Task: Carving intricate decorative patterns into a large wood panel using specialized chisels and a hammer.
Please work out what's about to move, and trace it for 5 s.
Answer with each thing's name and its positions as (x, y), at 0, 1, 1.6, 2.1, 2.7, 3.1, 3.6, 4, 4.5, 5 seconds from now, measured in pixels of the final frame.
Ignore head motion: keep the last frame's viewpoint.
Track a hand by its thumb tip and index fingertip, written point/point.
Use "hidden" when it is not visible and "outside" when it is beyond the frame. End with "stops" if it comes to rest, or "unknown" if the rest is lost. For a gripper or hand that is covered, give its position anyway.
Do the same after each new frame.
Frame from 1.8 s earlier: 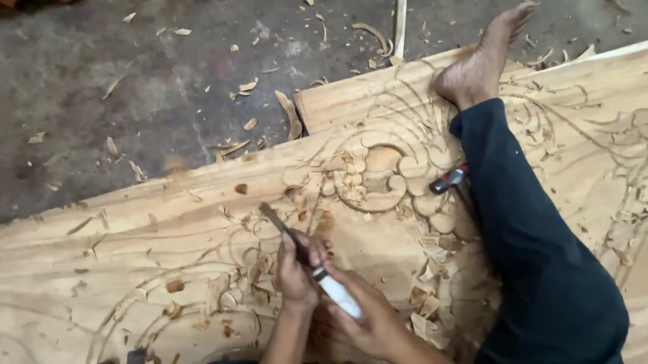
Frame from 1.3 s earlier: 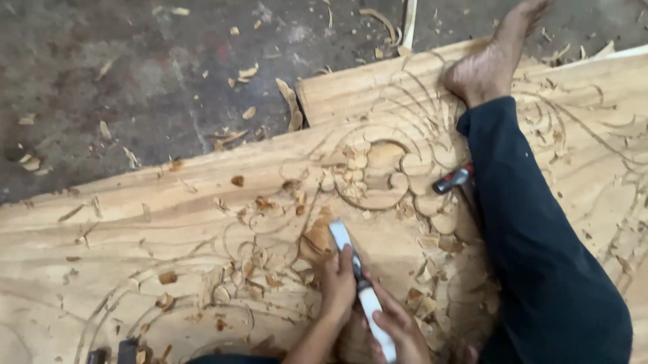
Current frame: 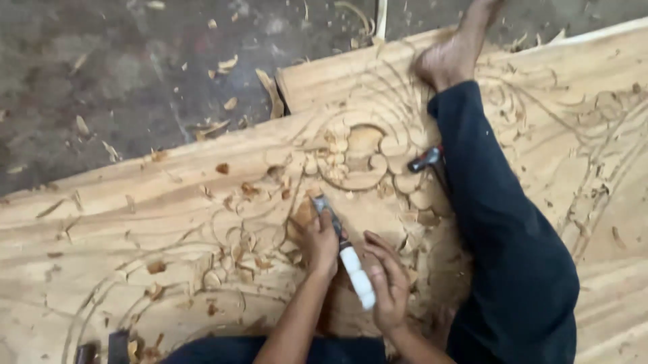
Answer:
white-handled flat chisel: (344, 246) (344, 263) (292, 251) (361, 265) (350, 249) (357, 263) (353, 250) (355, 253) (364, 272) (350, 222)
left hand: (326, 219)/(327, 229) (322, 217)/(331, 229) (265, 213)/(288, 222) (353, 237)/(354, 244) (345, 229)/(344, 244) (350, 232)/(346, 249) (347, 221)/(346, 233) (348, 228)/(345, 240) (350, 234)/(346, 247) (341, 217)/(331, 232)
right hand: (386, 232)/(387, 214) (339, 273)/(330, 255) (307, 294)/(310, 249) (368, 300)/(375, 262) (357, 284)/(363, 252) (363, 292)/(368, 260) (357, 280)/(363, 250) (361, 283)/(367, 251) (382, 304)/(381, 294) (372, 251)/(380, 238)

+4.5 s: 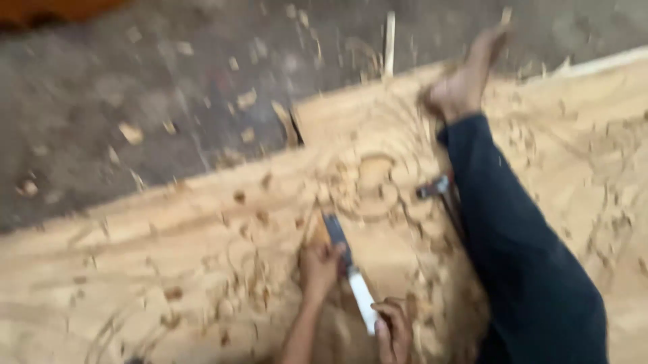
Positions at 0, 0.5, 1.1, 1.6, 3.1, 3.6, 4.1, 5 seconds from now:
white-handled flat chisel: (351, 270) (336, 221) (337, 242) (352, 252) (352, 245) (348, 241) (393, 225) (353, 255)
left hand: (337, 234)/(334, 246) (329, 217)/(319, 232) (318, 219)/(322, 222) (339, 225)/(338, 236) (333, 223)/(335, 234) (338, 226)/(338, 232) (339, 219)/(325, 198) (344, 229)/(342, 240)
right hand: (368, 302)/(367, 292) (355, 248)/(363, 236) (334, 275)/(337, 242) (355, 271)/(357, 247) (385, 270)/(383, 257) (352, 259)/(346, 242) (388, 255)/(392, 230) (360, 282)/(362, 256)

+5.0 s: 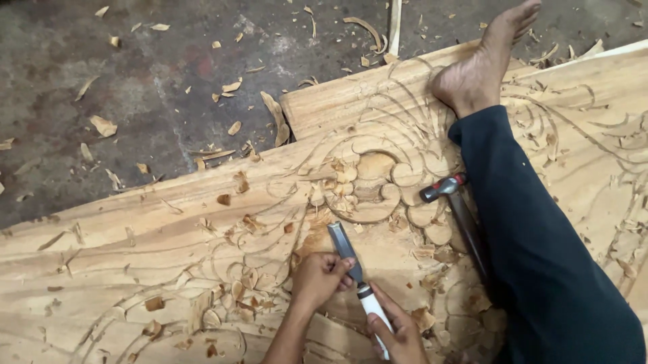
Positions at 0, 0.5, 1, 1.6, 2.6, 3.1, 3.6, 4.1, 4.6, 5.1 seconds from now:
white-handled flat chisel: (362, 289) (358, 284) (343, 279) (358, 270) (377, 259) (408, 249) (356, 280) (352, 275) (350, 270) (352, 284)
left hand: (353, 261)/(350, 273) (346, 253)/(347, 262) (330, 249)/(334, 254) (349, 245)/(346, 259) (327, 249)/(320, 233) (367, 293)/(365, 279) (381, 288)/(365, 285) (375, 265)/(358, 274) (374, 264)/(352, 276) (373, 271)/(358, 280)
right hand: (370, 320)/(372, 288) (361, 312)/(364, 278) (347, 306)/(354, 274) (363, 302)/(366, 268) (372, 295)/(383, 264) (402, 284)/(414, 249) (387, 309)/(384, 285) (381, 302)/(379, 279) (383, 299)/(381, 277) (374, 309)/(373, 285)

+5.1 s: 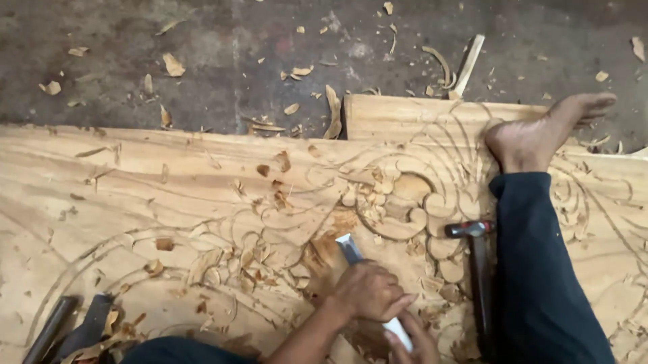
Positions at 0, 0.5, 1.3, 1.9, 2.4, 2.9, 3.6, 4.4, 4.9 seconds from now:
white-handled flat chisel: (378, 298) (380, 290) (391, 284) (381, 279) (382, 278) (378, 271) (375, 292) (372, 293) (375, 302)
left hand: (410, 293)/(388, 296) (413, 284)/(390, 292) (408, 263)/(387, 275) (409, 260)/(395, 267) (414, 274)/(387, 280) (411, 259)/(387, 268) (408, 282)/(391, 285) (401, 279)/(385, 285) (398, 281)/(385, 283)
right hand: (389, 330)/(394, 307) (398, 326)/(398, 306) (446, 319)/(424, 314) (400, 307)/(400, 282) (400, 310)/(399, 288) (399, 303)/(400, 282) (406, 319)/(402, 296) (399, 321)/(397, 301) (440, 315)/(422, 303)

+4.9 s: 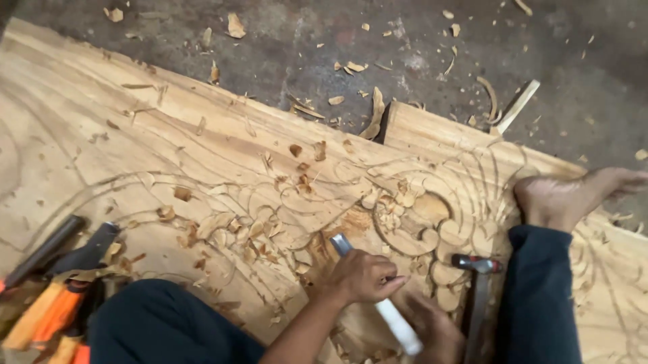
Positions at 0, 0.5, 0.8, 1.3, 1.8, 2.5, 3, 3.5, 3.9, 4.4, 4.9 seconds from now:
white-handled flat chisel: (376, 294) (377, 280) (370, 284) (375, 303) (375, 295) (377, 280) (378, 284) (371, 273) (382, 299) (378, 299) (379, 290)
left hand: (404, 281)/(390, 280) (404, 269)/(386, 273) (408, 278)/(403, 276) (412, 303)/(390, 293) (409, 298)/(387, 293) (408, 273)/(398, 271) (412, 273)/(403, 272) (408, 267)/(403, 268) (415, 317)/(399, 302) (417, 302)/(395, 295) (418, 291)/(397, 285)
right hand: (430, 328)/(415, 311) (446, 328)/(421, 313) (415, 317)/(408, 299) (391, 332)/(391, 317) (392, 327)/(390, 307) (455, 321)/(420, 305) (451, 317)/(419, 301) (401, 298)/(397, 281) (386, 339)/(389, 318) (388, 334)/(391, 311) (391, 331)/(393, 309)

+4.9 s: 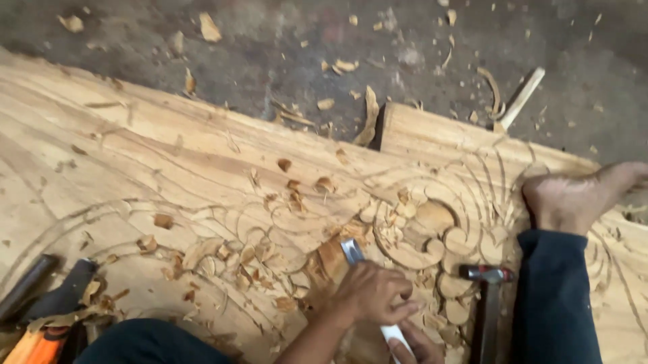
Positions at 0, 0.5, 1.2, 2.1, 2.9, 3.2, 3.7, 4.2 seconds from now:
white-handled flat chisel: (378, 303) (384, 281) (534, 362) (444, 347) (421, 342) (412, 331) stops
hammer with red-marked head: (490, 301) (490, 301) (490, 301) (490, 301) (490, 301) (490, 301) (489, 293) (479, 280)
left hand: (417, 307)/(395, 300) (418, 280)/(395, 275) outside/(370, 334) (389, 359)/(387, 307) (368, 357)/(370, 319) outside outside/(253, 356) outside
right hand: (394, 344)/(395, 320) (401, 314)/(398, 301) outside outside outside/(440, 360) outside/(464, 361) (454, 350)/(504, 330) (445, 338)/(480, 314)

